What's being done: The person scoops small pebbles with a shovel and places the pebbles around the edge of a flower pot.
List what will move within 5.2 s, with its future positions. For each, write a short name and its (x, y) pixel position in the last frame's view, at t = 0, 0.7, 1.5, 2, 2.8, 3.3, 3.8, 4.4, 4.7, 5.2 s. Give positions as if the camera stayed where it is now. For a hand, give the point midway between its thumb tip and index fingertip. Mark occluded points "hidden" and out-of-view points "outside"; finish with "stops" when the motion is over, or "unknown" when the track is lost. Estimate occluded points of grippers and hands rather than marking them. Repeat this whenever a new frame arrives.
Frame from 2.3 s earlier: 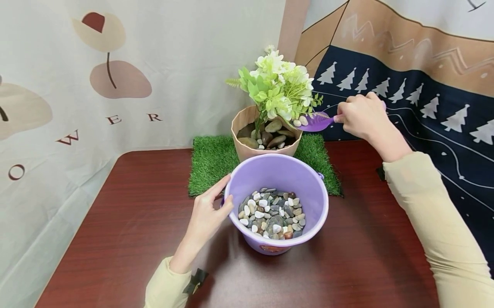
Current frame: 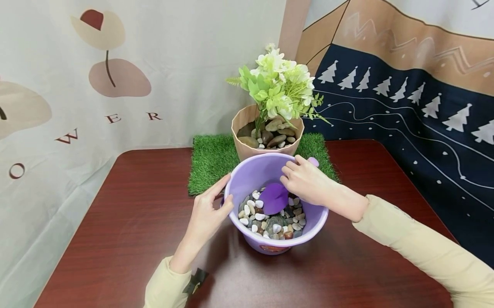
purple plastic shovel: (279, 194) (279, 197) (272, 206) (272, 204) (288, 165) (294, 137) (291, 131) (291, 144) (284, 171) (279, 184)
right hand: (284, 180) (282, 183) (276, 193) (278, 190) (302, 157) (307, 128) (305, 122) (308, 135) (297, 159) (286, 174)

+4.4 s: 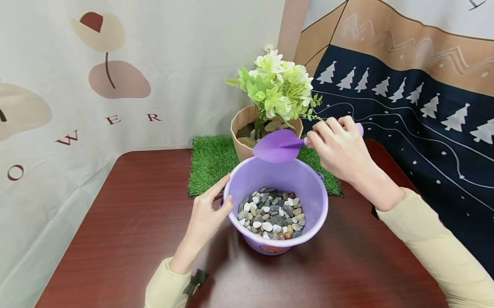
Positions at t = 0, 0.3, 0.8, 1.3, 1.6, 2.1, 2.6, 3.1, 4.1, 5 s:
purple plastic shovel: (289, 145) (282, 171) (277, 184) (276, 188) (277, 191) (275, 194) (271, 201) stops
right hand: (305, 135) (295, 159) (285, 175) (282, 176) (281, 178) (280, 184) (274, 188) (275, 190) (273, 194) (278, 194)

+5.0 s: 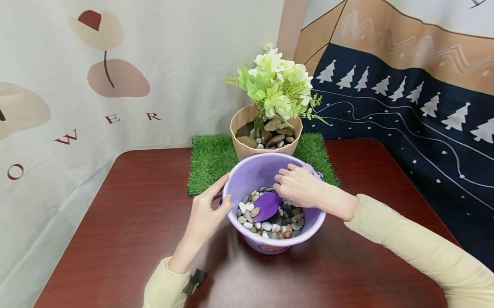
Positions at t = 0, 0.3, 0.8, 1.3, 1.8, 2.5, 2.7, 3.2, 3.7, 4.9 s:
purple plastic shovel: (272, 202) (272, 203) (272, 207) (275, 197) (287, 173) (290, 136) (287, 134) (285, 128) (285, 175) (274, 208)
right hand: (277, 193) (274, 190) (276, 196) (281, 188) (297, 169) (301, 132) (296, 127) (300, 121) (293, 160) (272, 193)

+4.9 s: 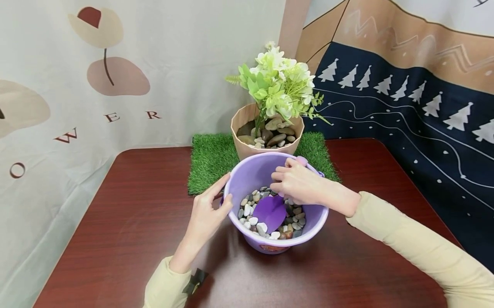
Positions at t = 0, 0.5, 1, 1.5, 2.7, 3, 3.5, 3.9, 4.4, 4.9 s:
purple plastic shovel: (275, 208) (273, 209) (275, 198) (284, 181) (273, 127) (272, 126) (282, 147) (291, 177) (286, 192) (289, 190)
right hand: (274, 193) (276, 196) (281, 189) (294, 173) (279, 124) (277, 125) (293, 138) (295, 162) (283, 176) (284, 172)

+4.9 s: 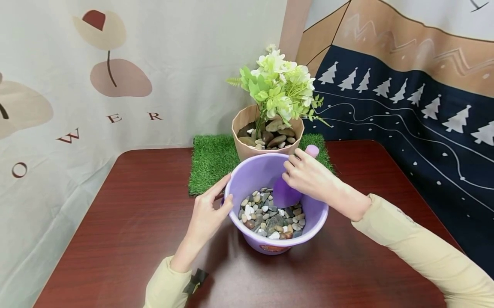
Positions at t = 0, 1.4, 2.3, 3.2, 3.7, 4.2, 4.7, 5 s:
purple plastic shovel: (289, 191) (271, 200) (268, 203) (274, 202) (278, 196) (288, 167) (289, 137) (275, 132)
right hand: (285, 172) (276, 192) (273, 192) (280, 192) (286, 186) (300, 162) (298, 133) (281, 126)

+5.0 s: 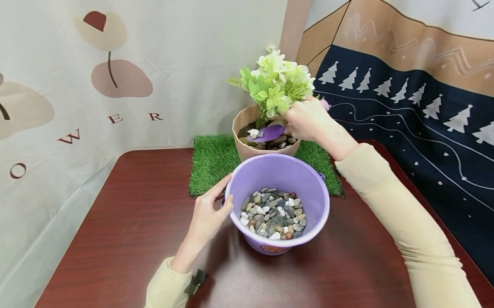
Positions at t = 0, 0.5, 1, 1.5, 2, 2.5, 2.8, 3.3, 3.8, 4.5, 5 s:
purple plastic shovel: (276, 132) (267, 130) (258, 131) (255, 133) (262, 131) (273, 155) (279, 170) (273, 191) (271, 192) (276, 191) (278, 195)
right hand: (281, 127) (275, 125) (267, 123) (261, 122) (273, 125) (286, 146) (292, 160) (276, 181) (271, 181) (277, 179) (279, 181)

